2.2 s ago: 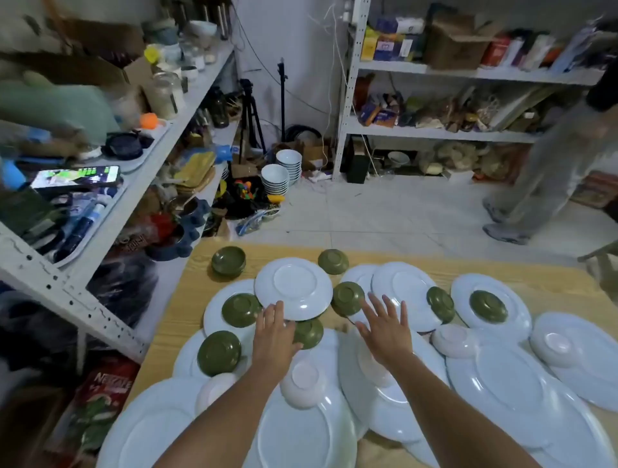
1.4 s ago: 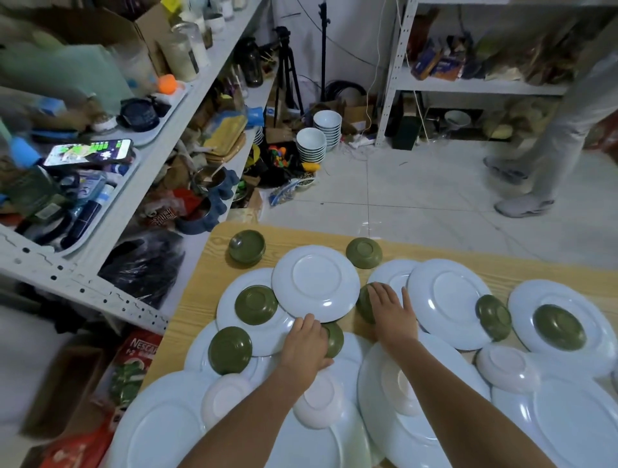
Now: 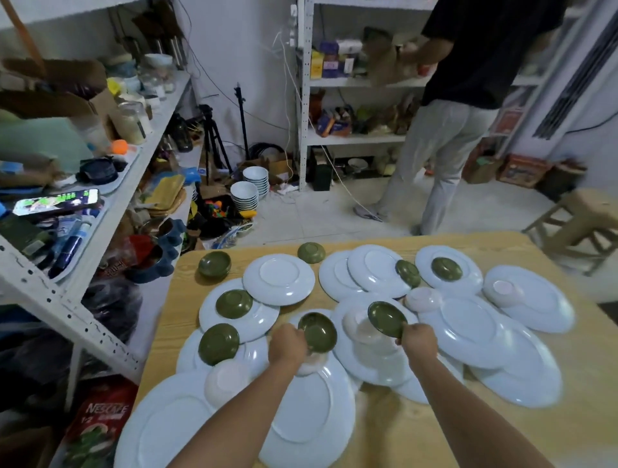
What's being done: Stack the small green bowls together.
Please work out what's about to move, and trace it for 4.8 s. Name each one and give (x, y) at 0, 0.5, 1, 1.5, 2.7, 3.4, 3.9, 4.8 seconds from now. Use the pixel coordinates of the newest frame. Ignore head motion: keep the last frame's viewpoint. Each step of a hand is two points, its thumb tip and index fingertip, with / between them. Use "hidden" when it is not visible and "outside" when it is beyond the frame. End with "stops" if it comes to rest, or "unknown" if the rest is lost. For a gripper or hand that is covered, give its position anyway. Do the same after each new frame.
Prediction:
small green bowl: (318, 332) (384, 415) (381, 417) hidden hidden hidden hidden hidden
small green bowl: (387, 319) (415, 399) (391, 427) (383, 422) (383, 422) (383, 422) (383, 422) hidden
small green bowl: (219, 344) (219, 344) (219, 344) (219, 344) (215, 341) (209, 337) (251, 330) (390, 431)
small green bowl: (234, 304) (234, 304) (234, 304) (234, 304) (229, 302) (242, 288) (310, 317) (400, 423)
left hand: (296, 330)/(296, 338) (367, 405)/(367, 413) (362, 424)/(364, 429) (261, 365)/(261, 373) (205, 343)/(198, 340) (197, 329)/(197, 330) (250, 329)/(247, 328) (389, 432)/(386, 434)
right hand: (402, 334)/(397, 341) (439, 402)/(433, 416) (410, 417)/(415, 423) (359, 342)/(368, 346) (227, 317)/(230, 290) (244, 289)/(250, 291) (324, 317)/(320, 323) (416, 426)/(414, 432)

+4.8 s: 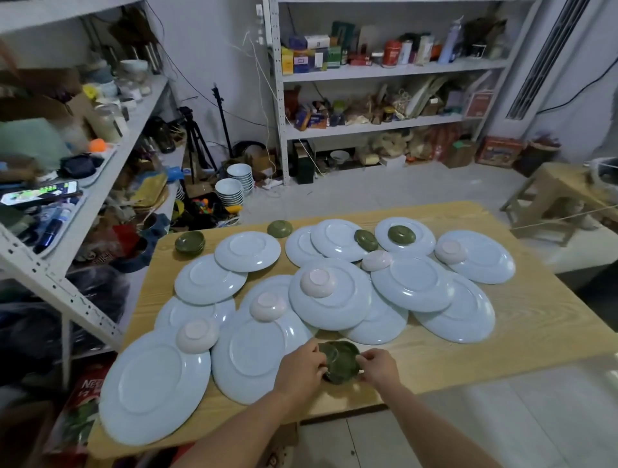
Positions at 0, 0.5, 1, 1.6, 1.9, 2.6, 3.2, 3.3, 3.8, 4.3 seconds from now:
small green bowl: (190, 242) (190, 242) (190, 242) (190, 242) (190, 242) (193, 237) (192, 234) (190, 233) (208, 223) (274, 273)
small green bowl: (280, 229) (280, 229) (280, 229) (280, 229) (280, 229) (277, 227) (275, 228) (275, 228) (286, 215) (341, 284)
left hand: (327, 358)/(326, 362) (341, 369)/(330, 356) (235, 287)/(221, 270) (190, 246)/(184, 235) (190, 247)/(188, 238) (194, 244)/(194, 239) (190, 246)/(196, 238) (188, 242)/(195, 237) (201, 245)/(204, 239) (258, 292)/(264, 293)
right hand: (357, 358)/(355, 362) (374, 342)/(372, 354) (317, 271)/(317, 274) (274, 236)/(274, 224) (275, 229)/(273, 214) (278, 232)/(276, 220) (277, 232)/(276, 220) (278, 232)/(277, 220) (297, 216)/(296, 209) (356, 278)/(358, 285)

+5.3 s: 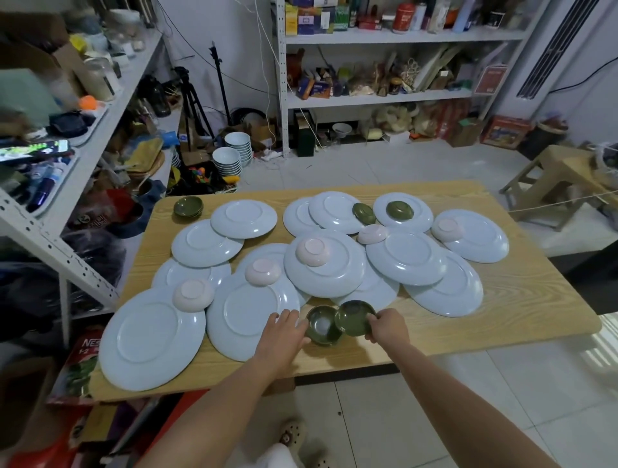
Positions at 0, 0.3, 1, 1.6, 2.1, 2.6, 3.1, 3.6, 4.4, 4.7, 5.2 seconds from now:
small green bowl: (354, 317) (330, 321) (331, 328) (331, 328) (331, 328) (331, 328) (331, 328) (331, 328) (331, 328) (331, 328) hidden
small green bowl: (364, 214) (364, 214) (364, 214) (364, 214) (364, 214) (368, 215) (369, 215) (365, 212) (319, 300) (320, 322) (315, 327)
small green bowl: (400, 210) (400, 210) (400, 210) (400, 210) (400, 210) (395, 213) (396, 214) (415, 205) (345, 273) (336, 291) (331, 314)
left hand: (306, 332)/(305, 315) (292, 321)/(291, 304) (286, 318)/(281, 306) (323, 271)/(322, 256) (358, 226)/(361, 210) (362, 216)/(366, 198) (359, 241)/(359, 227) (348, 204)/(352, 209) (304, 287)/(300, 299) (308, 302)/(304, 309) (297, 291)/(296, 309)
right hand: (371, 315)/(368, 328) (346, 312)/(345, 326) (348, 296)/(356, 315) (400, 251)/(406, 265) (425, 217)/(424, 216) (403, 217)/(398, 200) (406, 216)/(403, 207) (427, 205)/(426, 211) (364, 274)/(359, 282) (353, 283)/(352, 292) (339, 297)/(350, 303)

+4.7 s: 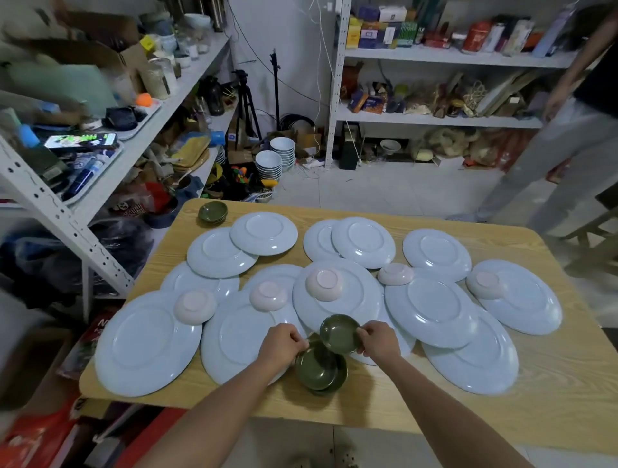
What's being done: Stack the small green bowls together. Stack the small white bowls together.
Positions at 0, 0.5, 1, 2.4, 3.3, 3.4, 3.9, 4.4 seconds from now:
small green bowl: (341, 334) (330, 360) (322, 367) stops
small white bowl: (325, 284) (325, 284) (325, 284) (331, 281) (326, 263) (315, 257) (338, 283) (403, 368)
small white bowl: (396, 274) (396, 274) (396, 274) (393, 273) (391, 269) (392, 266) (426, 268) (466, 331)
left hand: (307, 341)/(302, 348) (298, 326)/(294, 345) (302, 322)/(298, 339) (346, 293)/(323, 261) (333, 265)/(319, 271) (319, 261)/(311, 270) (324, 278)/(325, 290) (389, 351)/(387, 361)
right hand: (361, 330)/(358, 340) (342, 343)/(352, 353) (347, 339)/(358, 354) (404, 284)/(399, 267) (418, 287)/(407, 280) (421, 292)/(409, 277) (454, 273)/(445, 269) (488, 348)/(484, 347)

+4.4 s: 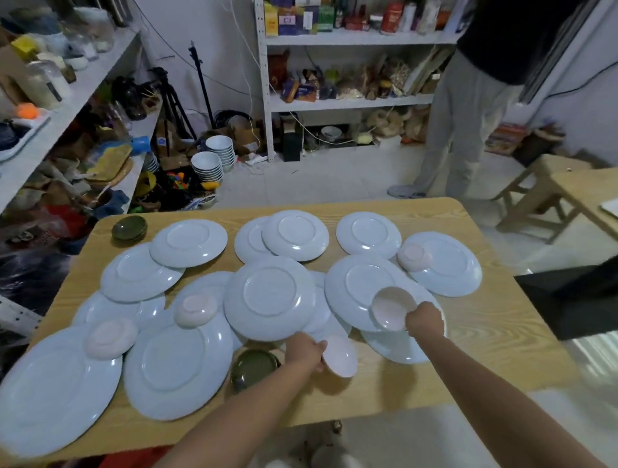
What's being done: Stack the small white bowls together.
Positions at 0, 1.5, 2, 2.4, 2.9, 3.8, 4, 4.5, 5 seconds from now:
small white bowl: (393, 308) (348, 367) (348, 367) (348, 367) (348, 367) (348, 367) (348, 367) hidden hidden
small white bowl: (111, 338) (111, 338) (111, 338) (126, 331) (112, 310) (279, 300) (341, 332) (349, 366) hidden
small white bowl: (196, 310) (196, 310) (196, 310) (190, 311) (187, 288) (360, 294) (393, 306) (381, 335) (351, 361)
left hand: (324, 342)/(321, 353) (188, 312)/(179, 303) (118, 349)/(110, 316) (106, 392)/(119, 344) (118, 358)/(103, 340) (262, 299)/(263, 303) (323, 325)/(321, 331) (332, 360)/(323, 363) (309, 335)/(302, 344)
right hand: (414, 320)/(412, 319) (278, 285)/(283, 280) (192, 320)/(192, 293) (183, 327)/(193, 296) (195, 293)/(198, 292) (376, 308)/(372, 313) (413, 319)/(406, 325) (406, 339)/(401, 353) (369, 348)/(377, 366)

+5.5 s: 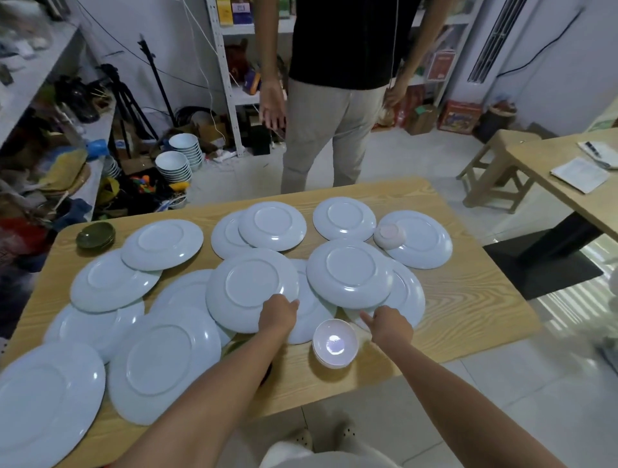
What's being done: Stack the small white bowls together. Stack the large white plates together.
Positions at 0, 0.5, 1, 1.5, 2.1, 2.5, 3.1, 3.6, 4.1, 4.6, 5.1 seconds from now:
small white bowl: (390, 235) (390, 235) (390, 235) (384, 237) (391, 224) (361, 265) (338, 341) stops
left hand: (296, 299)/(288, 313) (323, 265)/(317, 263) (347, 254)/(331, 243) (341, 258)/(324, 246) (311, 263)/(296, 250) (276, 274)/(260, 259) (272, 293)/(261, 275) (311, 283)/(300, 264) (414, 264)/(395, 246) (451, 254)/(431, 234) (434, 263)/(416, 237)
right hand: (362, 309)/(378, 328) (402, 264)/(407, 272) (413, 241)/(405, 234) (400, 247)/(395, 239) (405, 224)/(407, 226) (374, 260)/(382, 265) (343, 318)/(362, 324) (383, 296)/(400, 311) (463, 280)/(457, 266) (487, 256)/(473, 236) (467, 248)/(448, 231)

